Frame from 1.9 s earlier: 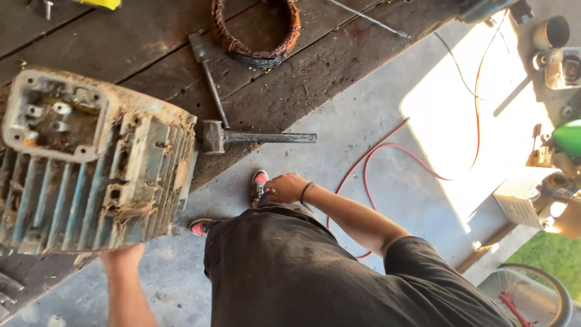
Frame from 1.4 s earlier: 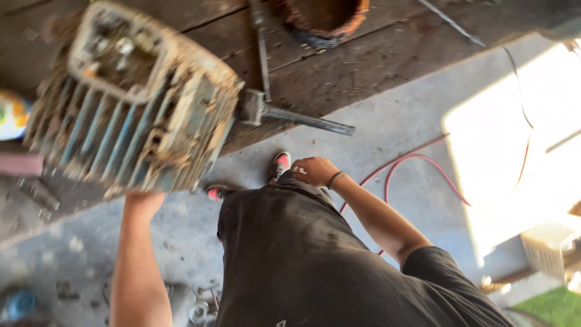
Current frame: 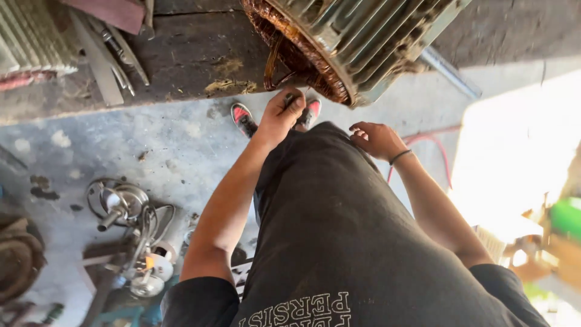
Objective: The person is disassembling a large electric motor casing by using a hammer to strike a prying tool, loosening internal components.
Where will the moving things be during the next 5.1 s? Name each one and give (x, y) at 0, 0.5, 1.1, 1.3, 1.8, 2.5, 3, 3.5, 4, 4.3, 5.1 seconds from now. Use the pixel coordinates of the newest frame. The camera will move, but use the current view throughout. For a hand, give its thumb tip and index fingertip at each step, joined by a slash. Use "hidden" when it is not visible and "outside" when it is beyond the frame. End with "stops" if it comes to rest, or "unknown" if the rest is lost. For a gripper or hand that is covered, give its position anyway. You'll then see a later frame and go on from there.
small metal prying tool: (290, 99) (278, 108) (271, 92) hidden hidden hidden hidden hidden hidden hidden hidden
left hand: (303, 99)/(305, 105) (287, 115)/(285, 111) (289, 92)/(289, 79) (292, 80)/(292, 77) (290, 80)/(288, 91) (287, 80)/(287, 80) (285, 82)/(272, 94) (273, 84)/(259, 102) (279, 81)/(262, 95) (275, 77)/(266, 93) (269, 87)/(261, 103)
right hand: (352, 139)/(352, 130) (325, 168)/(329, 161) (408, 117)/(403, 110) (433, 81)/(432, 77) (431, 62)/(444, 57) (312, 114)/(310, 115) (284, 78)/(278, 77) (271, 86)/(265, 85) (276, 87)/(272, 85) (261, 125)/(256, 124) (432, 92)/(448, 78)

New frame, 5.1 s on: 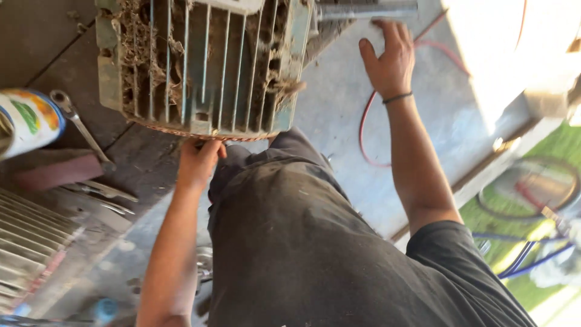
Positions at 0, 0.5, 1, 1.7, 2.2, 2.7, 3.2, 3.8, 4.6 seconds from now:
metal-handled sledge hammer: (350, 12) (332, 44) (282, 174) (244, 180) (238, 199) (221, 172) (227, 184) (296, 173) outside
small metal prying tool: hidden (209, 140) (191, 148) (189, 152) (181, 152) (184, 147) (179, 153) (189, 150) hidden
left hand: (219, 143)/(222, 159) (217, 137)/(223, 155) (205, 142)/(213, 156) (201, 149)/(211, 158) (194, 142)/(202, 156) (193, 139)/(196, 153) (191, 142)/(190, 159) (206, 144)/(208, 147) (181, 172)/(170, 177)
right hand: (362, 45)/(368, 24) (337, 59)/(358, 58) (296, 188)/(308, 187) (262, 192)/(278, 186) (259, 208)/(276, 199) (239, 191)/(262, 198) (242, 196)/(256, 205) (298, 185)/(305, 198) (352, 3)/outside

